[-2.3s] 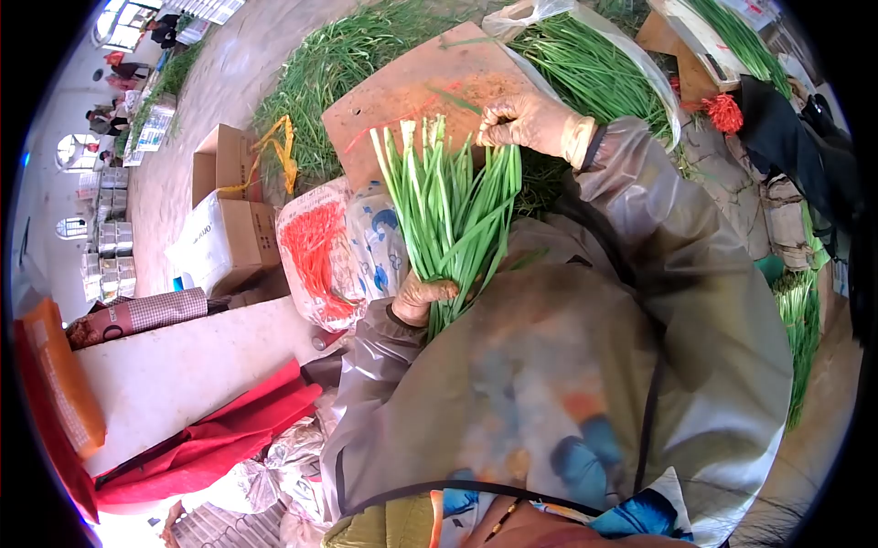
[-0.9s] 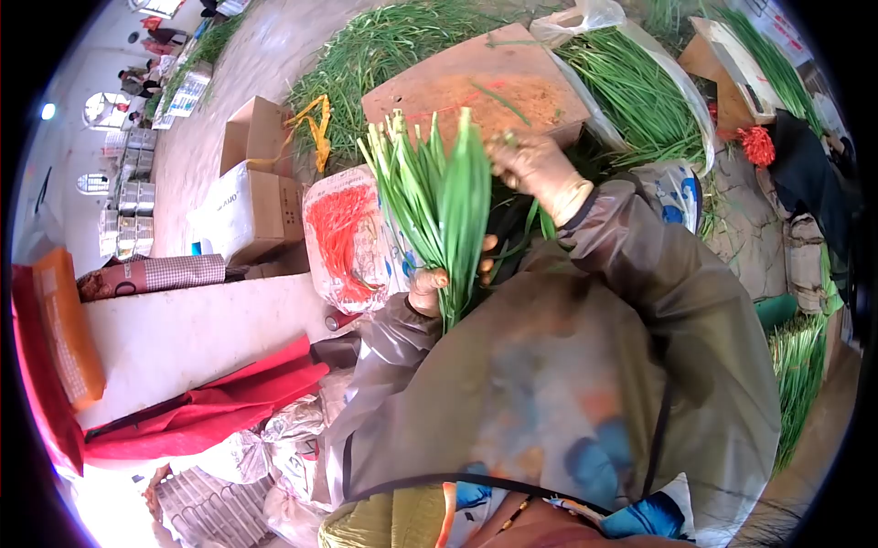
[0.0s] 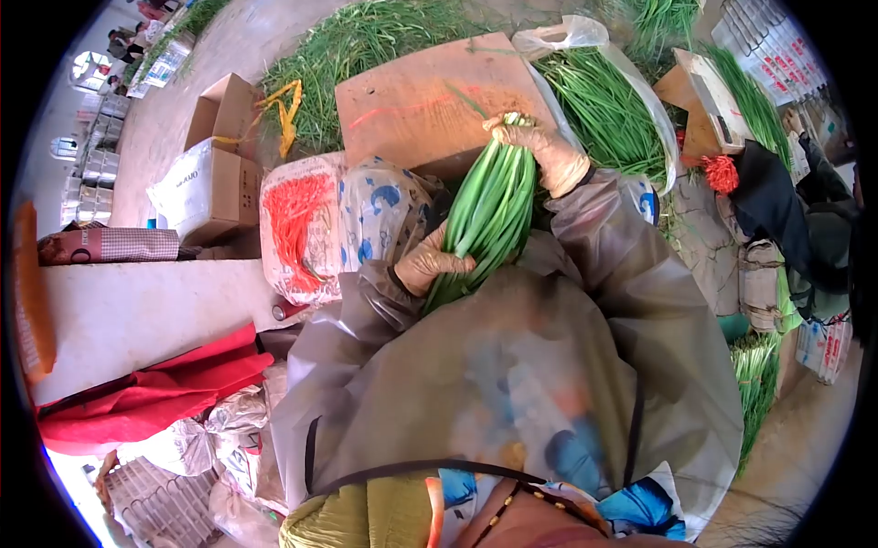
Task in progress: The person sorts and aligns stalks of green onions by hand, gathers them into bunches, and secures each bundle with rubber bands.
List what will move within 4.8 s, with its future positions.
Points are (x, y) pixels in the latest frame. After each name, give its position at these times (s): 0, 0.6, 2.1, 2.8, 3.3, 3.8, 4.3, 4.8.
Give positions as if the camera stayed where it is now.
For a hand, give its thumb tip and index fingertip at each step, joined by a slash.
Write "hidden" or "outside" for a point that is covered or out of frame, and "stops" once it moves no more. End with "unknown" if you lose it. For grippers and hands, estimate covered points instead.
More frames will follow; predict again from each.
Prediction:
bunch of green onions: (490, 208) (521, 180) (438, 179) (471, 183) (473, 199) (457, 208) (445, 54) (477, 155)
left hand: (471, 261)/(486, 217) (421, 211)/(467, 194) (410, 80)/(419, 67) (398, 100)/(403, 81) (429, 114)/(441, 103) (435, 134)/(460, 84) (561, 172)/(564, 166) (465, 102)/(462, 91)
right hand: (500, 133)/(488, 126) (583, 65)/(576, 52) (503, 38)/(485, 29) (466, 126)/(474, 92) (493, 98)/(487, 86) (593, 87)/(588, 79) (601, 129)/(599, 118) (476, 187)/(472, 143)

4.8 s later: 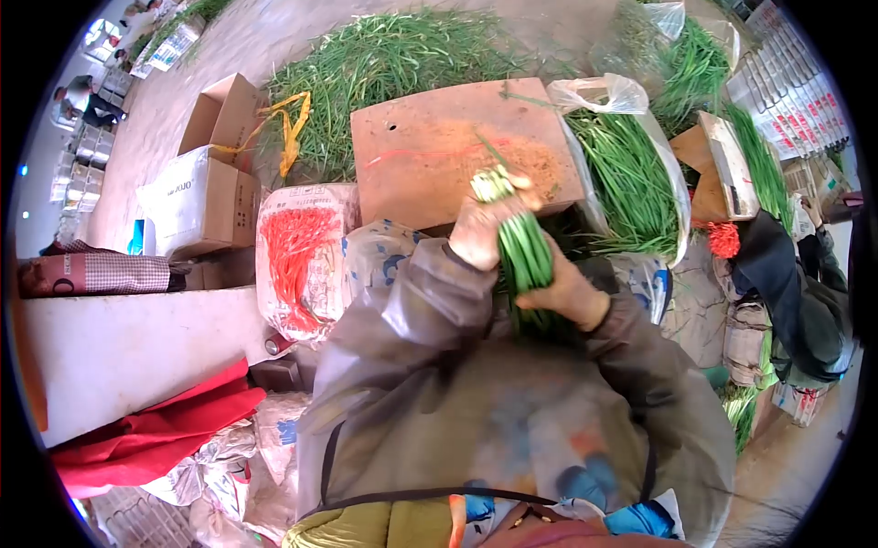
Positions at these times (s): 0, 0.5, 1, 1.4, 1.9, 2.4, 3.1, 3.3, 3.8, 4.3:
bunch of green onions: (524, 253) (456, 187) (460, 174) stops
bunch of green onions: hidden hidden (622, 156) (616, 161) (609, 161) (614, 172) (707, 166) (739, 156) (609, 202) (596, 137)
left hand: (533, 207)/(528, 188) (445, 174)/(432, 156) (529, 201)/(530, 178) (587, 225)/(591, 212) (591, 225)/(593, 212) (621, 171)/(608, 160) (606, 180)/(596, 145) (657, 174)/(640, 115) (621, 202)/(628, 195) (570, 128)/(612, 124)
right hand: (524, 296)/(519, 235) (460, 157)/(476, 142) (615, 161)/(632, 146) (607, 168)/(619, 144) (606, 170)/(615, 148) (619, 195)/(626, 162) (715, 146)/(720, 137) (734, 144)/(735, 129) (628, 215)/(653, 175) (619, 141)/(610, 119)

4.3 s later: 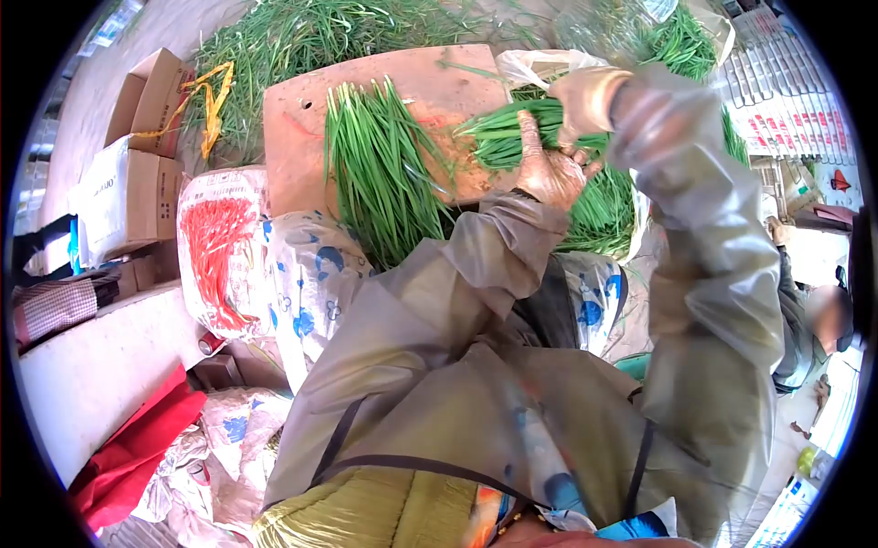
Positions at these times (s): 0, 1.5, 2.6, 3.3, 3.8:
bunch of green onions: (549, 130) (367, 352) (349, 353) (377, 360) (372, 355)
left hand: (516, 116)/(573, 116) (347, 402)/(334, 347) (298, 379)/(287, 350) (355, 392)/(310, 348) (331, 377)/(314, 355)
right hand: (579, 139)/(570, 108) (440, 316)/(448, 275) (525, 287)/(527, 267) (446, 311)/(445, 302) (420, 320)/(436, 293)

